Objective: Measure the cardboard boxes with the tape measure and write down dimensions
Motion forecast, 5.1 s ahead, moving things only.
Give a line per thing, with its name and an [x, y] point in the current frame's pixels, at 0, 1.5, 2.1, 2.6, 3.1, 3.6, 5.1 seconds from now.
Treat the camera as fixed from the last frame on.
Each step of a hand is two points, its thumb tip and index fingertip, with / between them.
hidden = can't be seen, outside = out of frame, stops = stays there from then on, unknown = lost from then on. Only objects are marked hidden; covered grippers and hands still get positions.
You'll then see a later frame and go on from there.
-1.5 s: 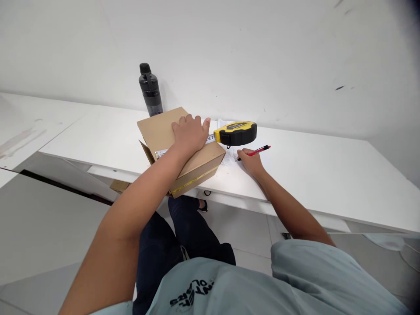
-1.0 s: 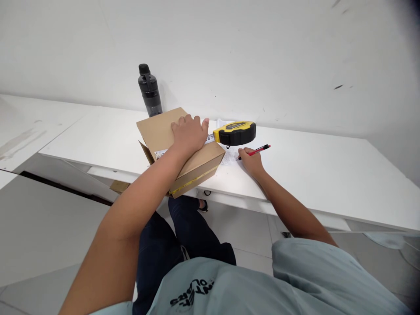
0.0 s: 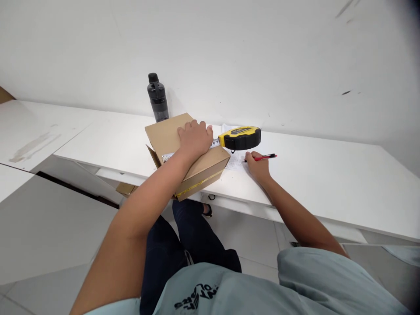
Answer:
yellow and black tape measure: [241, 138] [226, 127] [226, 129] [230, 130] [225, 127] [225, 129] [216, 135]
red and black pen: [261, 157] [256, 167] stops
left hand: [208, 126]/[204, 128] [207, 132]/[202, 133] [207, 133]/[196, 131] [200, 138]/[189, 134] [208, 129]/[196, 128] [208, 131]/[196, 128] [185, 137]/[172, 129]
right hand: [246, 153]/[247, 161] [246, 116]/[230, 112] [246, 106]/[228, 117] [253, 107]/[234, 119] [244, 102]/[230, 116] [240, 106]/[228, 118] [211, 125]/[214, 128]

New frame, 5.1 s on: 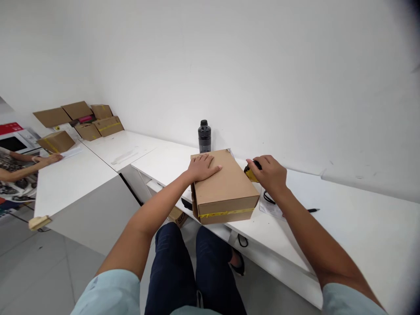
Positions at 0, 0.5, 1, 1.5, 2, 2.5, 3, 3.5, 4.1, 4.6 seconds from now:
cardboard box with yellow tape: [223, 186] [227, 184] [243, 175] [239, 175] [236, 176] [237, 175] [237, 176] [235, 171] [234, 174] [231, 176]
yellow and black tape measure: [254, 170] [264, 165] [276, 159] [272, 159] [261, 157] [265, 157] [308, 180] [300, 174] [295, 178] [292, 177]
left hand: [222, 166]/[213, 158] [225, 165]/[216, 157] [236, 156]/[226, 151] [242, 153]/[235, 147] [247, 156]/[238, 150] [247, 156]/[238, 150] [245, 155]/[238, 151] [246, 153]/[239, 148] [243, 155]/[236, 149] [242, 156]/[236, 150]

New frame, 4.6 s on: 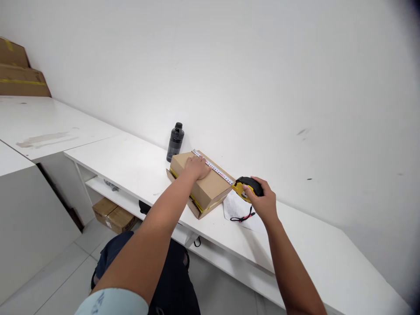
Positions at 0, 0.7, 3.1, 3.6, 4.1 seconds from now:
yellow and black tape measure: [248, 188] [246, 190] [253, 176] stops
left hand: [212, 166]/[205, 159] [210, 166]/[206, 159] [176, 137]/[183, 140] [195, 165]/[192, 164] [194, 166]/[192, 163]
right hand: [243, 186]/[250, 179] [240, 191]/[247, 182] [260, 166]/[254, 162] unknown

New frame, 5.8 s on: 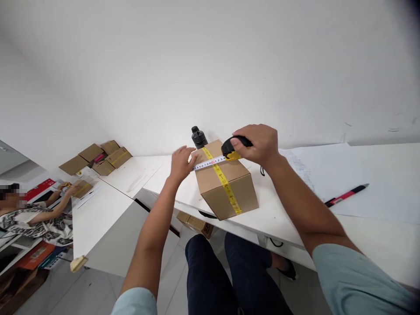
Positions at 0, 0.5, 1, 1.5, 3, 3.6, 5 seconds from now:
cardboard box with yellow tape: [224, 180] [224, 185] [223, 184] [204, 164] stops
yellow and black tape measure: [236, 147] [224, 160] [224, 170] [227, 165] [221, 166] [223, 163] [207, 152]
red and black pen: [346, 195] [346, 195] [346, 195] [346, 195] [339, 196] [339, 190] [268, 171]
white paper sheet with handwriting: [326, 175] [326, 175] [326, 175] [326, 175] [326, 175] [326, 175] [253, 158]
left hand: [197, 152]/[198, 152] [213, 155]/[218, 153] [235, 180]/[225, 161] [231, 175]/[224, 153] [227, 173]/[220, 157] [228, 172]/[223, 154] [269, 170]/[275, 166]
right hand: [231, 140]/[231, 139] [208, 165]/[214, 156] [211, 164]/[224, 168] [283, 157]/[286, 157] [357, 193]/[353, 189] [360, 194]/[365, 190] [263, 173]/[261, 173]

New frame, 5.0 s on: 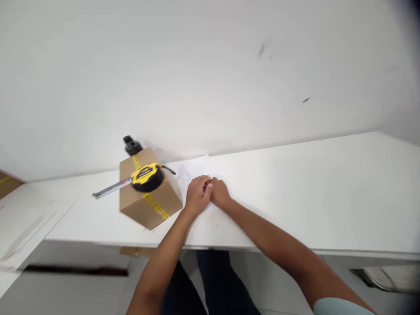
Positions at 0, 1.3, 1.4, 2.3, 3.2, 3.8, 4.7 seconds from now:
red and black pen: [207, 184] [210, 185] [212, 187] [218, 198] stops
white paper sheet with handwriting: [194, 173] [200, 187] stops
left hand: [209, 184]/[212, 180] [198, 182]/[191, 176] [200, 181]/[192, 175] [204, 180]/[199, 172] stops
right hand: [204, 186]/[203, 186] [206, 183]/[204, 176] [207, 183]/[205, 175] [199, 196]/[211, 208] [200, 199]/[217, 208] stops

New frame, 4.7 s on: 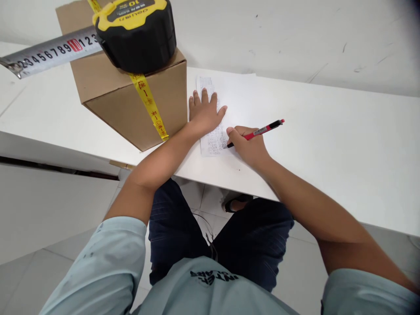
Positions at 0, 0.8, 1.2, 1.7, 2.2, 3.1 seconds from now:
right hand: [223, 126]/[236, 147] [224, 124]/[233, 147] [227, 122]/[233, 145] stops

